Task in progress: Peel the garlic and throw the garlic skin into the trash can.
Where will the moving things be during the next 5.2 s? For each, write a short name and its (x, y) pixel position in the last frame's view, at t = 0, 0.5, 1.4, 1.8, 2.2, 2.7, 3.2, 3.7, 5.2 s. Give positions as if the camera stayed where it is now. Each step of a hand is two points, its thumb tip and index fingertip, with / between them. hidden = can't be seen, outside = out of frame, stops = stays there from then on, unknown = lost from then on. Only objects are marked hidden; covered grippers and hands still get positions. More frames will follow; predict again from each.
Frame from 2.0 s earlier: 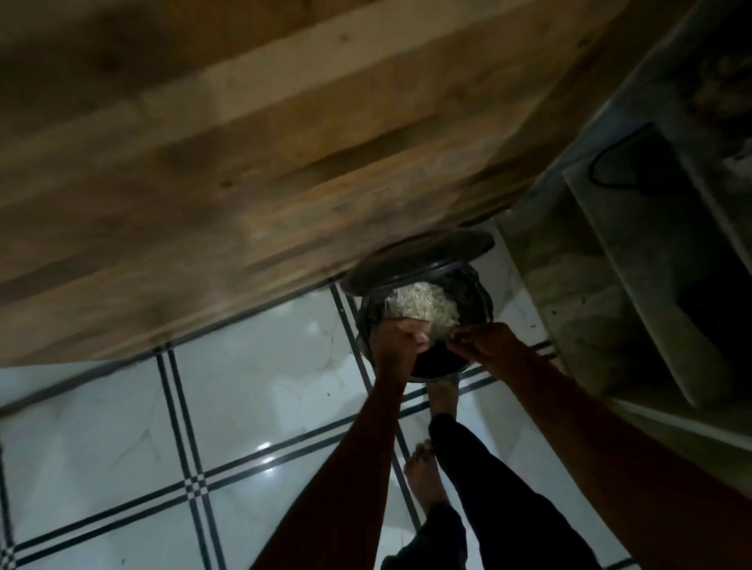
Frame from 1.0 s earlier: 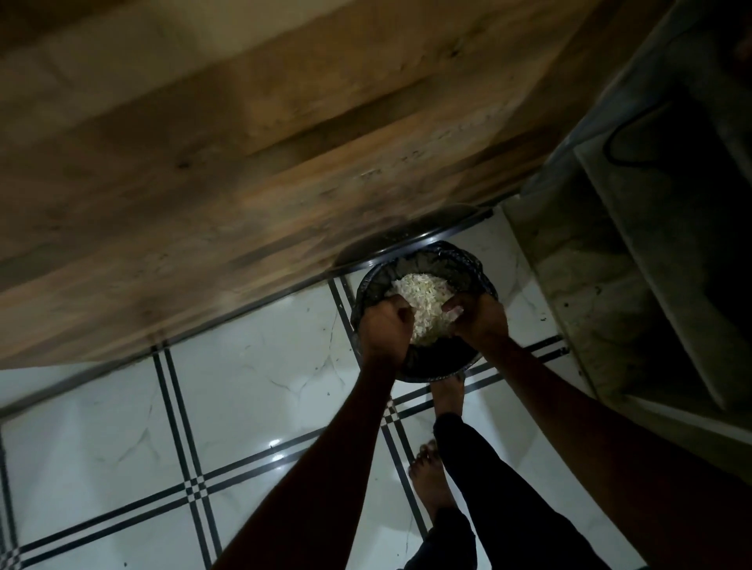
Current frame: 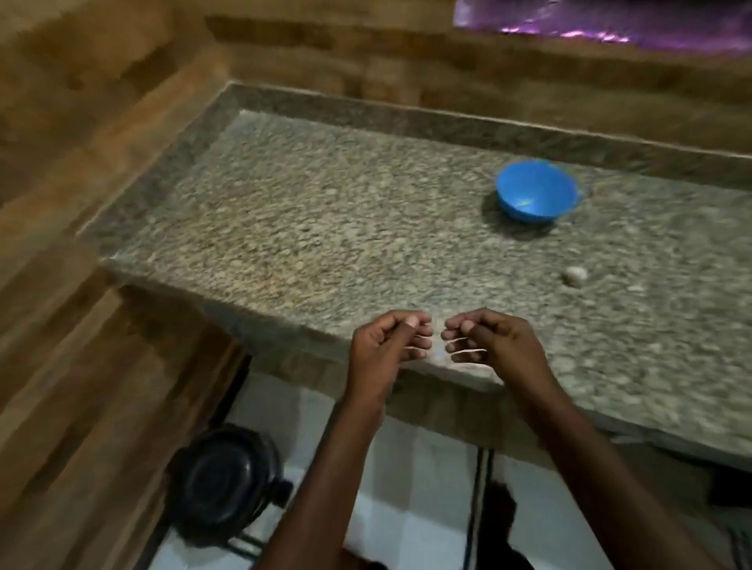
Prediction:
garlic bulb: (575, 276) (575, 276) (575, 276) (575, 276) (584, 275) (604, 273) (614, 274) (585, 263) (584, 265)
left hand: (413, 321)/(429, 323) (597, 309)/(598, 303) (544, 277)/(543, 266) (560, 274)/(559, 256) (593, 272)/(590, 264) (608, 272)/(612, 257) (619, 272)/(625, 259) (605, 257)/(590, 251) (631, 294)/(627, 293)
right hand: (466, 327)/(450, 331) (655, 317)/(646, 321) (566, 186)/(569, 188) (598, 234)/(595, 242) (597, 284)/(596, 288) (613, 273)/(606, 274) (612, 283)/(604, 278) (622, 298)/(628, 298) (639, 307)/(639, 306)

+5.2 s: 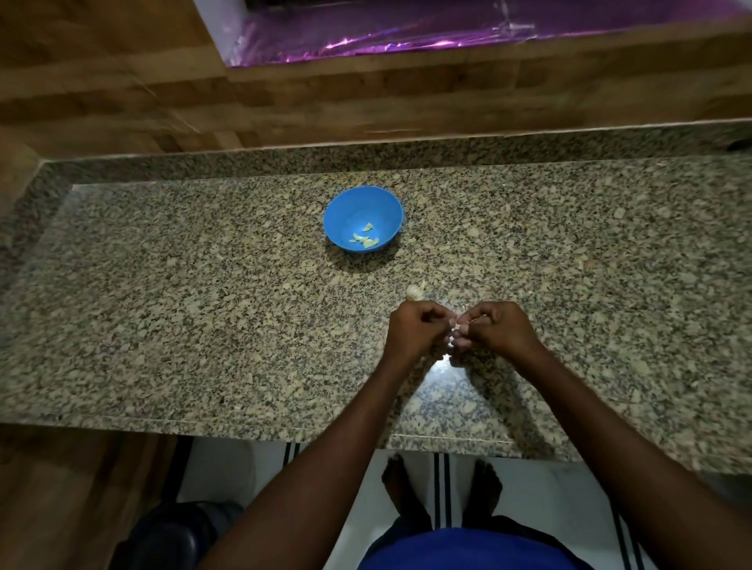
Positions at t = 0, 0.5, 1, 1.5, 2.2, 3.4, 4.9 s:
garlic clove: (455, 322) (464, 321) (466, 311) (469, 317) (467, 321) (477, 311) hidden
left hand: (451, 322)/(450, 320) (460, 320)/(458, 320) (457, 313)/(461, 308) (445, 321)/(453, 316) (460, 319)/(458, 320) (473, 310)/(478, 304) (459, 326)/(460, 325)
right hand: (463, 332)/(464, 330) (477, 325)/(478, 331) (472, 317)/(473, 320) (474, 320)/(473, 319) (477, 325)/(474, 326) (485, 319)/(480, 321) (490, 335)/(488, 338)

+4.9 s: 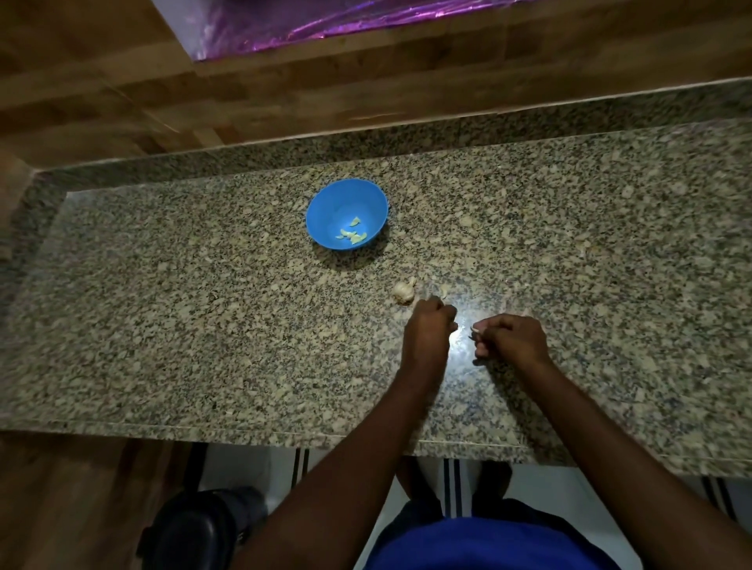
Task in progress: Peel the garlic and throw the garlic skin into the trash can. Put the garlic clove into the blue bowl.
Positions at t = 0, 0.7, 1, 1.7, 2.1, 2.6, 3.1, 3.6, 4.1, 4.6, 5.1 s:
garlic clove: hidden hidden hidden hidden hidden hidden hidden hidden hidden (422, 266) (358, 217)
garlic skin pieces: (475, 333) (348, 393) (155, 512) outside outside hidden hidden hidden hidden hidden hidden
left hand: (448, 325)/(450, 324) (316, 407)/(314, 399) (143, 531)/(141, 516) outside outside outside outside (140, 444)/(149, 446) (386, 325)/(385, 314) (373, 315)/(378, 302) (367, 307)/(372, 295)
right hand: (481, 334)/(479, 337) (352, 394)/(350, 395) (176, 502)/(173, 504) outside outside (185, 546)/(190, 541) (78, 545)/(78, 555) (200, 410)/(195, 416) (436, 312)/(434, 318) (425, 265)/(425, 269) (358, 212)/(362, 215)

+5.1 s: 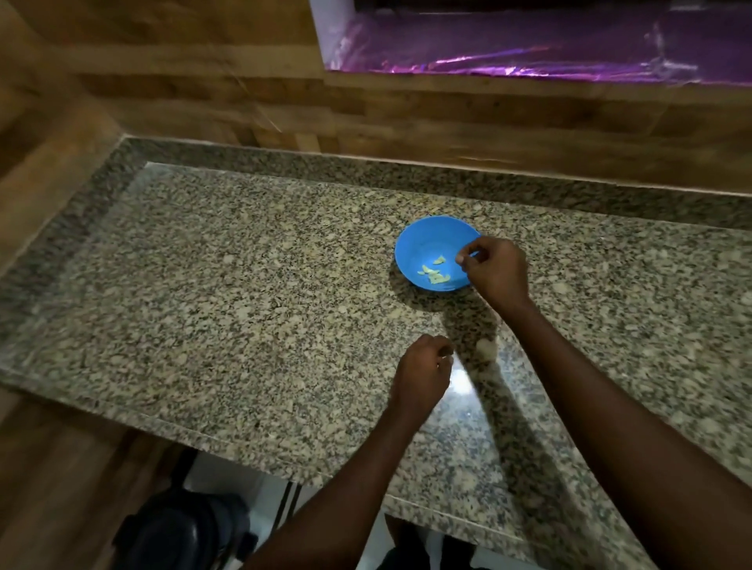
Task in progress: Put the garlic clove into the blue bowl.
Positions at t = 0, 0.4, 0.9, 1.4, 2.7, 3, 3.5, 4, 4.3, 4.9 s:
garlic bulb: (485, 349) (493, 358) (502, 362) (495, 350) (465, 345) stops
garlic clove: hidden hidden hidden hidden (511, 383) hidden hidden hidden (508, 397) (539, 384)
left hand: (446, 358)/(452, 346) (497, 367)/(499, 351) (500, 375)/(508, 353) (495, 364)/(501, 345) (457, 401)/(461, 363) (458, 402)/(459, 362) (457, 405)/(460, 369) (468, 406)/(459, 364) (503, 399)/(507, 393) (529, 383)/(536, 379)
right hand: (461, 257)/(464, 261) (507, 374)/(504, 377) (508, 369)/(502, 369) (516, 378)/(502, 364) (516, 389)/(513, 393) (505, 382)/(521, 384) (510, 387)/(512, 389) (516, 391)/(519, 396) (519, 398)/(520, 403) (541, 384)/(551, 397)

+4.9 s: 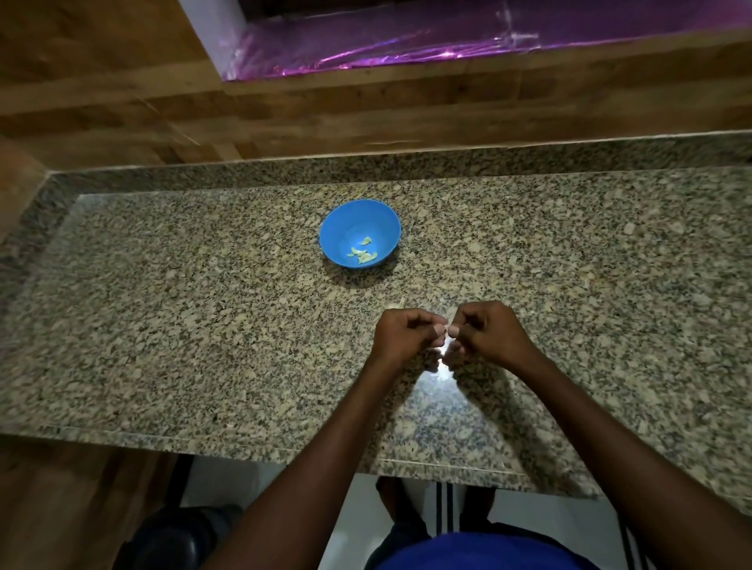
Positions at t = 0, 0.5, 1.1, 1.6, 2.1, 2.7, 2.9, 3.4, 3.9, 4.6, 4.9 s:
garlic clove: (448, 329) (444, 320) (445, 314) (450, 312) (443, 326) (441, 331) (439, 330) (440, 327) stops
left hand: (440, 330)/(443, 326) (438, 318)/(439, 317) (438, 313)/(438, 313) (442, 307)/(440, 312) (431, 326)/(434, 332) (433, 333)/(434, 328) (433, 330)/(433, 330) (428, 327)/(430, 323) (427, 327)/(431, 322) (425, 321)/(430, 317) (431, 327)/(434, 317)
right hand: (451, 330)/(458, 338) (444, 319)/(452, 340) (452, 312)/(459, 335) (456, 316)/(456, 323) (451, 326)/(446, 340) (441, 328)/(443, 351) (439, 328)/(445, 351) (444, 337)/(445, 339) (438, 334)/(439, 343) (438, 330)/(436, 333) (445, 330)/(440, 337)

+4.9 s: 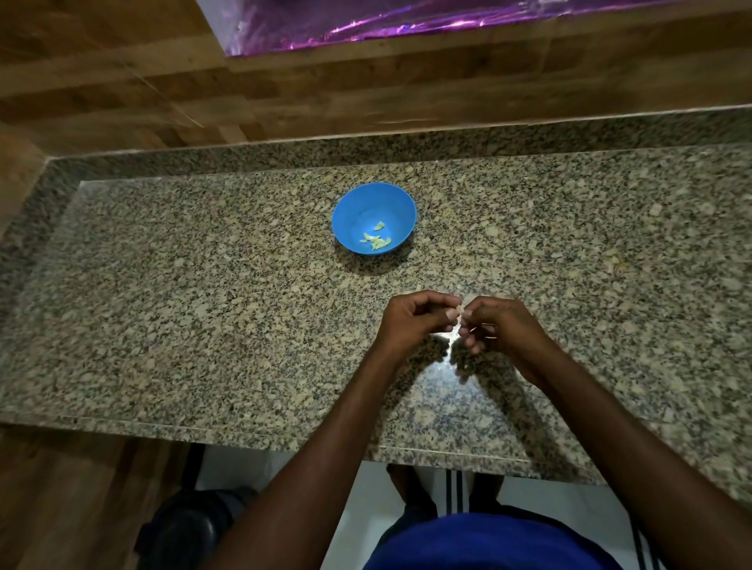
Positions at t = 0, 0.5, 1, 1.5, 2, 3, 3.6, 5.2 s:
garlic skin pieces: hidden hidden hidden hidden hidden (487, 339) (480, 359) outside
left hand: (452, 315)/(454, 306) (452, 313)/(453, 308) (455, 309)/(455, 307) (454, 307)/(454, 306) (464, 309)/(461, 302) (425, 324)/(435, 324) (420, 363)/(427, 360) outside
right hand: (467, 318)/(463, 325) (469, 313)/(461, 314) (467, 312)/(467, 320) (469, 307)/(466, 313) (459, 312)/(461, 320) (500, 344)/(487, 341) (487, 367)/(484, 363) outside

